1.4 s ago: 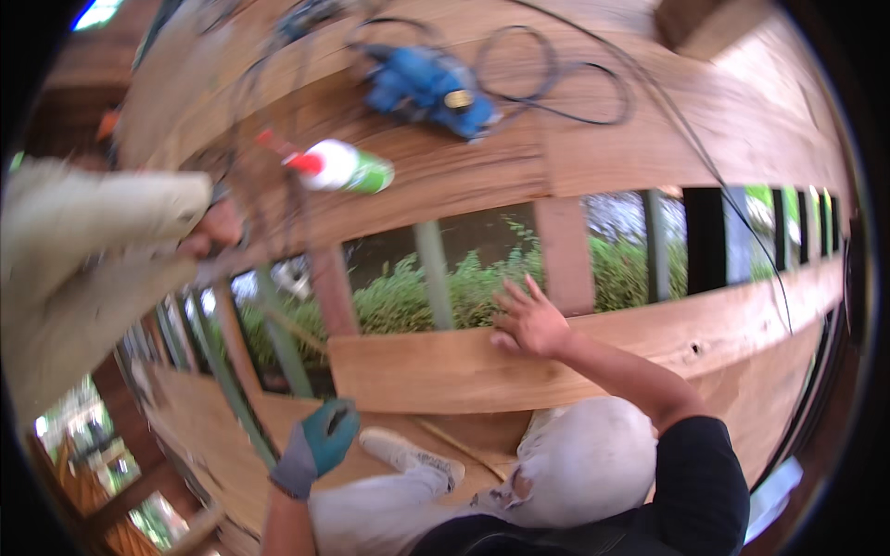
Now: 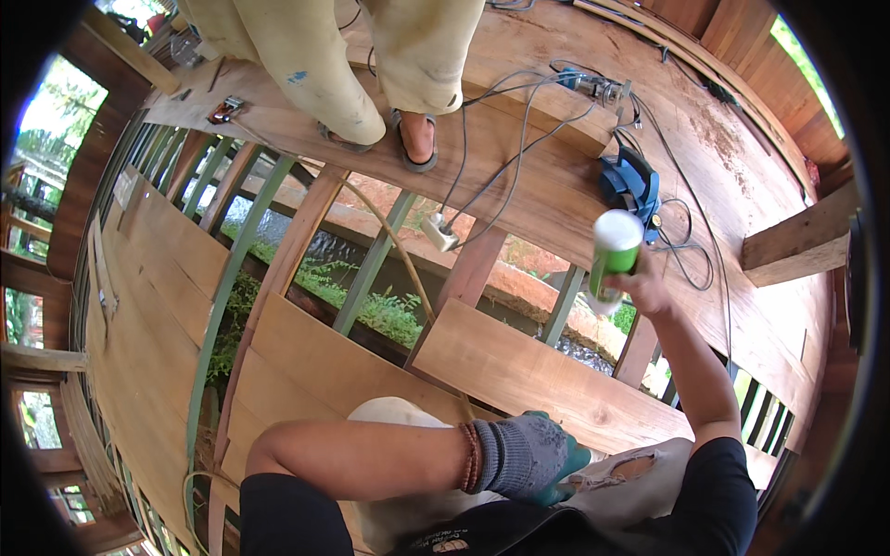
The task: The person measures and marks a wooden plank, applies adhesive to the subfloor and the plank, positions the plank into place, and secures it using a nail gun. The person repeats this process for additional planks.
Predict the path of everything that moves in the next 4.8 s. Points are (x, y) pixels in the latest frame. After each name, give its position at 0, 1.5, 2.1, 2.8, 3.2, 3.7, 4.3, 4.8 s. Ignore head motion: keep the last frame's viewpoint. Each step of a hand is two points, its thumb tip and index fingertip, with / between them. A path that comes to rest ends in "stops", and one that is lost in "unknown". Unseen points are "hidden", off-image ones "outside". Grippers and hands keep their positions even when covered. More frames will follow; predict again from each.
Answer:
green and white glue bottle with red nozzle: (613, 257) (599, 208) (533, 212) (526, 204) (524, 205) (520, 213) (508, 232) (507, 269)
left hand: (569, 480)/(567, 452) (565, 489)/(573, 452) (563, 496)/(558, 473) (551, 489)/(556, 463) (555, 483)/(560, 460) (556, 484)/(584, 439) (556, 488)/(554, 465) (552, 481)/(557, 451)
right hand: (603, 284)/(603, 241) (587, 243)/(601, 198) (526, 224)/(543, 196) (519, 215)/(533, 188) (519, 215)/(532, 187) (516, 223)/(528, 197) (506, 243)/(515, 217) (509, 277)/(518, 245)

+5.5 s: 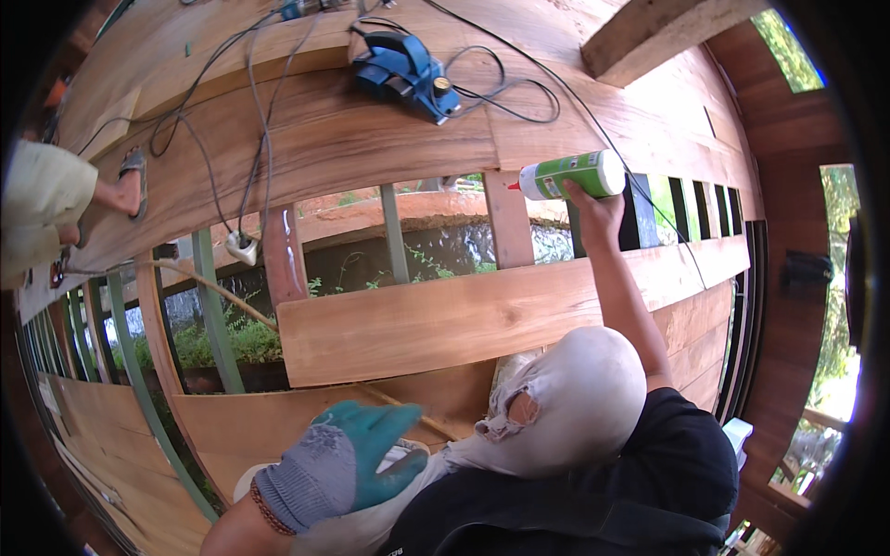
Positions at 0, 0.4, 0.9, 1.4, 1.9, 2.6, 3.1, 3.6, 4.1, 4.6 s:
green and white glue bottle with red nozzle: (570, 177) (563, 173) (551, 171) (555, 180) (560, 198) (565, 231) (574, 262) (589, 493) outside (729, 547)
left hand: (419, 461)/(408, 415) (434, 424)/(421, 386) (441, 402)/(425, 366) (437, 396)/(423, 361) (438, 391)/(426, 356) (440, 398)/(430, 361) (405, 430)/(394, 420) (218, 541)/(220, 533) (168, 495)/(170, 503) (532, 517)/(510, 517)
right hand: (565, 179)/(577, 163) (556, 178)/(570, 164) (547, 177)/(560, 162) (550, 187)/(561, 176) (550, 207)/(566, 192) (555, 240)/(570, 225) (593, 262)/(587, 263) (644, 483)/(601, 462) outside/(704, 553) outside/(732, 540)

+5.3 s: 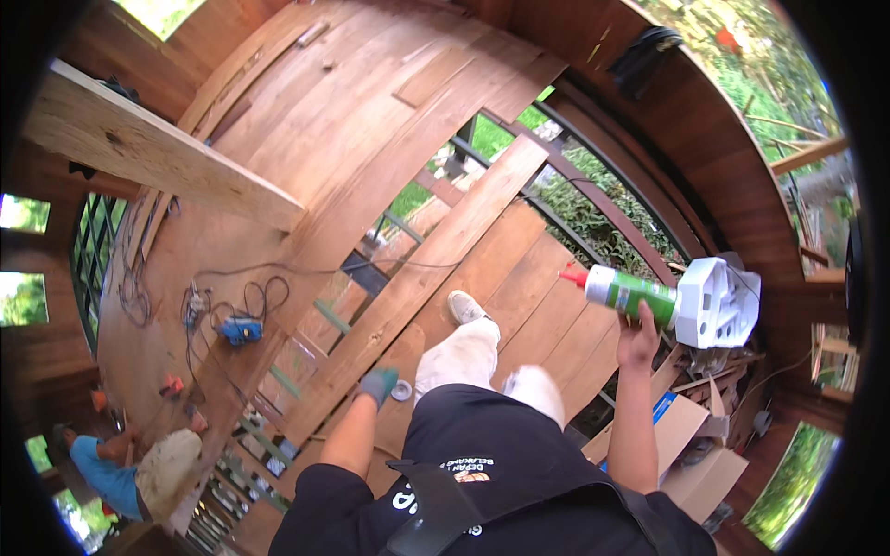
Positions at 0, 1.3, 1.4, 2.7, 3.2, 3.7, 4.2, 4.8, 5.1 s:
green and white glue bottle with red nozzle: (629, 295) (425, 157) (424, 157) (435, 157) (450, 167) (461, 178) (507, 119) (497, 94) (494, 94)
left hand: (393, 373)/(389, 377) (453, 264)/(444, 258) (453, 264)/(443, 260) (459, 251)/(450, 247) (459, 251)/(451, 246) (462, 254)/(455, 248) (457, 251)/(450, 253) (450, 260)/(443, 265) (449, 261)/(441, 265)
right hand: (639, 302)/(648, 289) (425, 164)/(425, 151) (425, 164)/(424, 151) (436, 163)/(436, 151) (452, 172)/(451, 162) (461, 186)/(458, 170) (509, 118)/(514, 112) (492, 97)/(500, 89) (490, 96)/(498, 89)

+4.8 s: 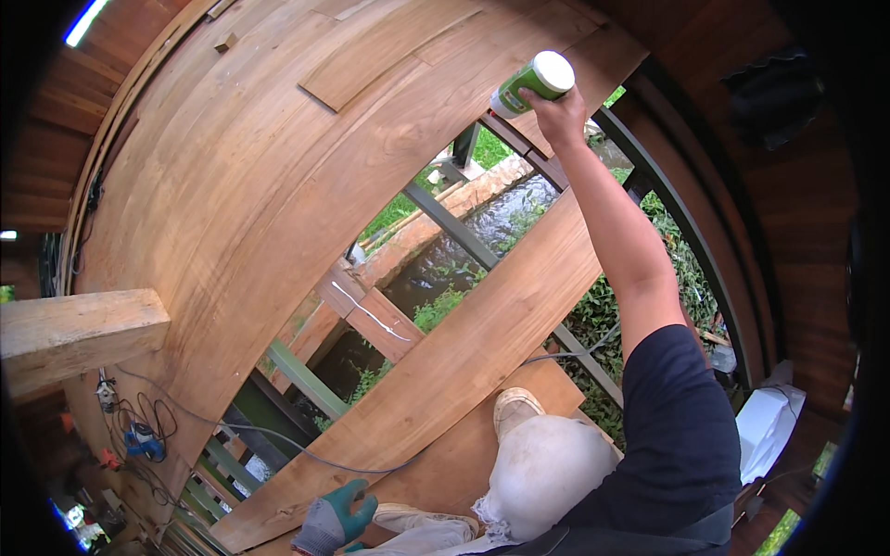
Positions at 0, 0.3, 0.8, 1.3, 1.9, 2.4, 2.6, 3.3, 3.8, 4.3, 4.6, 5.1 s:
green and white glue bottle with red nozzle: (531, 85) (525, 83) (531, 84) (547, 99) (565, 120) (576, 129) (583, 130) (476, 200) (481, 206) (407, 277) (421, 271) (390, 325)
long black power cable: (250, 428) (250, 428) (250, 428) (250, 428) (250, 428) (250, 428) (250, 428) (250, 428) (250, 428) (250, 428) (337, 453) (276, 456)
left hand: (371, 501)/(362, 494) (370, 500)/(360, 486) (372, 497)/(362, 483) (371, 494)/(362, 478) (374, 495)/(366, 480) (373, 495)/(367, 483) (374, 494)/(369, 483) (332, 503)/(335, 504) (304, 450)/(282, 441) (327, 431)/(318, 419) (321, 457)/(314, 455) (222, 458)/(216, 452)
right hand: (520, 89)/(541, 74) (514, 89)/(534, 72) (518, 88)/(537, 71) (536, 103)/(555, 85) (557, 124)/(575, 104) (568, 134)/(584, 113) (575, 137)/(591, 114) (487, 175)/(461, 181) (486, 179)/(459, 178) (404, 253)/(383, 249) (423, 246)/(405, 243) (402, 297)/(388, 295)

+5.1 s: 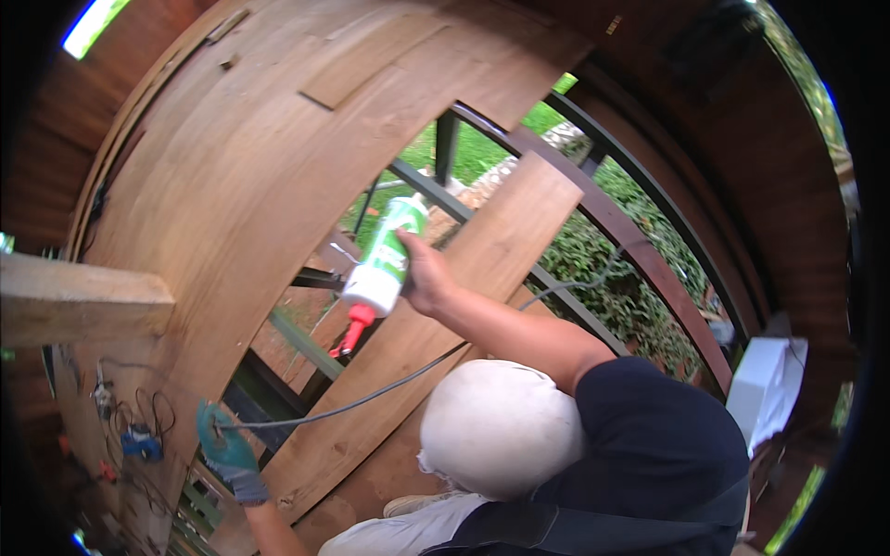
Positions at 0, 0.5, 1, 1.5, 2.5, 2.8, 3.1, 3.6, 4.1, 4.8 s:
green and white glue bottle with red nozzle: (385, 260) (403, 259) (361, 334) (331, 372) (367, 329) (370, 310) (366, 343) (367, 348) (367, 318) (457, 263)
long wooden plank with a knot hole: (341, 431) (341, 431) (341, 431) (341, 431) (341, 431) (341, 431) (313, 429) (319, 427) (332, 400) (377, 429)
long black power cable: (278, 423) (268, 282) (295, 271) (345, 283) (220, 202) stops
left hand: (222, 416)/(216, 411) (216, 278)/(209, 269) (372, 343)/(371, 335) (332, 381)/(339, 374) (375, 329)/(383, 327) (313, 390)/(314, 381) (314, 479)/(318, 482) (306, 489)/(319, 484) (287, 494)/(285, 472) (342, 512)/(346, 497)
right hand: (395, 229)/(383, 237) (417, 226)/(391, 234) (363, 319)/(371, 318) (584, 263)/(580, 263) (360, 293)/(351, 322) (351, 306)/(357, 313) (353, 349)/(357, 343) (356, 349)/(356, 348) (362, 325)/(347, 314) (450, 267)/(438, 260)

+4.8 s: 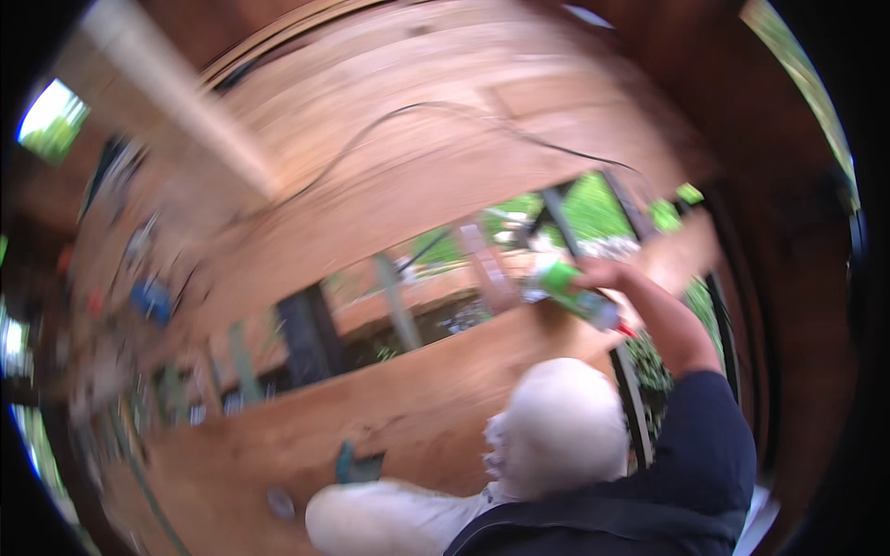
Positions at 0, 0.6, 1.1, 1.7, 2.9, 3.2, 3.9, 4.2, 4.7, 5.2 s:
green and white glue bottle with red nozzle: (576, 295) (505, 257) (402, 306) (421, 272) hidden hidden hidden hidden hidden hidden
long wooden plank with a knot hole: (382, 403) (357, 423) (367, 439) (387, 414) (414, 460) outside hidden hidden hidden hidden
left hand: (320, 456)/(331, 444) (406, 450)/(416, 441) (427, 456)/(438, 450) (264, 455)/(284, 452) (136, 528)/(147, 517) unknown
right hand: (572, 294)/(559, 285) (498, 248)/(480, 249) (387, 297)/(383, 294) (411, 259)/(403, 259) unknown

